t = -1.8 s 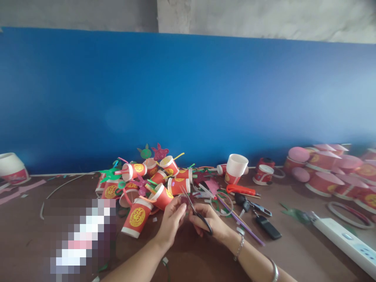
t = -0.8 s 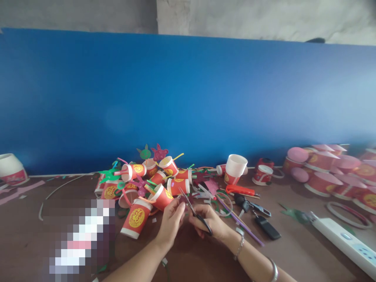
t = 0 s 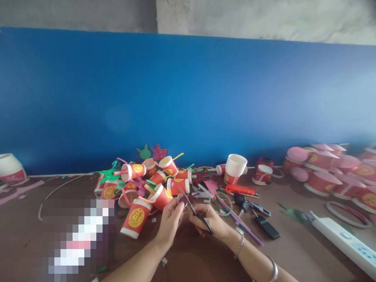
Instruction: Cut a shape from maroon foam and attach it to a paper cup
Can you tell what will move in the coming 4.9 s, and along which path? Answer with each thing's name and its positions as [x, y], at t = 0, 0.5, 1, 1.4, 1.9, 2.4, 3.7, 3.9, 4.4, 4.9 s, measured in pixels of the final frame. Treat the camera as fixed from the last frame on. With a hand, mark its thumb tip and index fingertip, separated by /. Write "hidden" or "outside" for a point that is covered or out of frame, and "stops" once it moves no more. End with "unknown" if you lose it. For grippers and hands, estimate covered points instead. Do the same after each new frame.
black-handled scissors: [196, 213] [195, 213] [195, 213] [196, 213] [196, 212] [196, 213] [196, 214] [196, 214] [200, 205] [199, 204]
small maroon foam piece: [184, 202] [184, 203] [184, 203] [184, 203] [183, 202] [183, 203] [181, 201] [181, 201] [192, 207] [191, 203]
left hand: [186, 202]/[179, 213] [187, 203]/[183, 214] [186, 203]/[181, 214] [186, 203]/[181, 213] [184, 202]/[180, 213] [185, 202]/[180, 214] [184, 202]/[179, 211] [184, 201]/[179, 211] [196, 211]/[194, 216] [192, 207]/[187, 213]
right hand: [187, 220]/[194, 224] [188, 222]/[190, 221] [187, 220]/[192, 221] [187, 220]/[193, 223] [187, 219]/[194, 223] [187, 220]/[193, 223] [188, 223]/[193, 224] [188, 224]/[193, 225] [192, 212]/[194, 213] [191, 210]/[194, 211]

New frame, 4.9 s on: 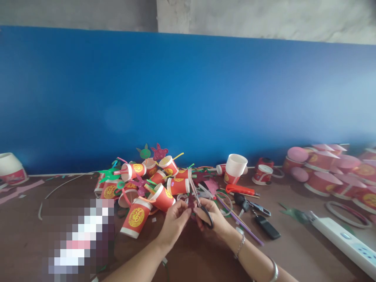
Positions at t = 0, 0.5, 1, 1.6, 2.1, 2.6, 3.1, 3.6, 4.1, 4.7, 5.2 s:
black-handled scissors: [199, 204] [195, 213] stops
small maroon foam piece: [191, 203] [186, 206] [187, 206] [185, 204] [185, 204] [185, 203] [183, 203] stops
left hand: [192, 207]/[187, 213] [186, 203]/[181, 210] [186, 203]/[181, 210] [186, 202]/[183, 211] [187, 203]/[183, 213] [187, 203]/[182, 213] [186, 203]/[181, 212] [186, 202]/[181, 212] [186, 202]/[181, 212] [184, 202]/[180, 210] [183, 201]/[179, 210]
right hand: [191, 210]/[195, 211] [186, 221]/[190, 220] [186, 221]/[191, 221] [183, 221]/[187, 221] [184, 222]/[188, 221] [184, 221]/[189, 221] [183, 222]/[188, 222] [183, 222]/[189, 222] stops

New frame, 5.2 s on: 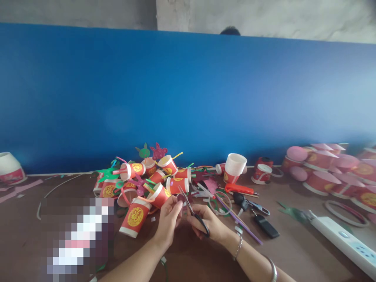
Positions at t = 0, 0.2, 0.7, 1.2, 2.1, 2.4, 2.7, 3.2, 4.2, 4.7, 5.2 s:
black-handled scissors: [193, 212] [193, 212] [194, 214] [198, 203] [193, 212] stops
small maroon foam piece: [181, 200] [180, 200] [180, 200] [190, 203] [184, 204] [184, 203] [183, 203] [183, 202] stops
left hand: [182, 201]/[178, 209] [182, 200]/[178, 209] [181, 200]/[178, 209] [193, 208]/[189, 214] [185, 202]/[181, 208] stops
right hand: [184, 219]/[190, 223] [184, 219]/[190, 223] [185, 221]/[191, 224] [191, 207]/[194, 210] [183, 222]/[189, 220] [183, 223]/[190, 221] [184, 223]/[190, 220] [184, 222]/[190, 220] [185, 220]/[190, 221] stops

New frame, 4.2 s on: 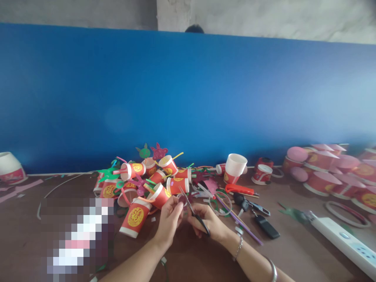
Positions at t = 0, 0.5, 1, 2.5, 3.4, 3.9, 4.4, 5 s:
black-handled scissors: [194, 213] [194, 213] [194, 213] [194, 214] [194, 214] [194, 214] [195, 214] [211, 197]
small maroon foam piece: [182, 201] [182, 201] [182, 201] [181, 200] [179, 199] [179, 199] [179, 200] [189, 213]
left hand: [183, 201]/[179, 209] [184, 201]/[180, 209] [183, 201]/[179, 209] [182, 200]/[180, 208] [181, 199]/[179, 208] [180, 199]/[179, 208] [180, 199]/[178, 208] [192, 215]/[189, 222]
right hand: [185, 220]/[190, 221] [185, 219]/[191, 222] [185, 219]/[192, 222] [186, 222]/[190, 221] [186, 221]/[191, 222] [187, 222]/[192, 222] [187, 222]/[192, 223] [202, 195]/[205, 193]

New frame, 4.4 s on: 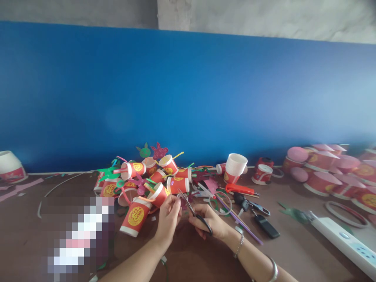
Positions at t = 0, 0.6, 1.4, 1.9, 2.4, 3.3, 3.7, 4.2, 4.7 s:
black-handled scissors: [195, 214] [211, 196] [199, 200] [194, 209] stops
small maroon foam piece: [179, 199] [189, 213] [191, 205] [186, 201] stops
left hand: [181, 198]/[178, 208] [192, 215]/[190, 221] [191, 214]/[194, 210] [183, 198]/[184, 208] stops
right hand: [187, 221]/[192, 223] [202, 195]/[205, 192] [197, 207]/[196, 199] [186, 215]/[189, 213] [185, 216]/[189, 217] stops

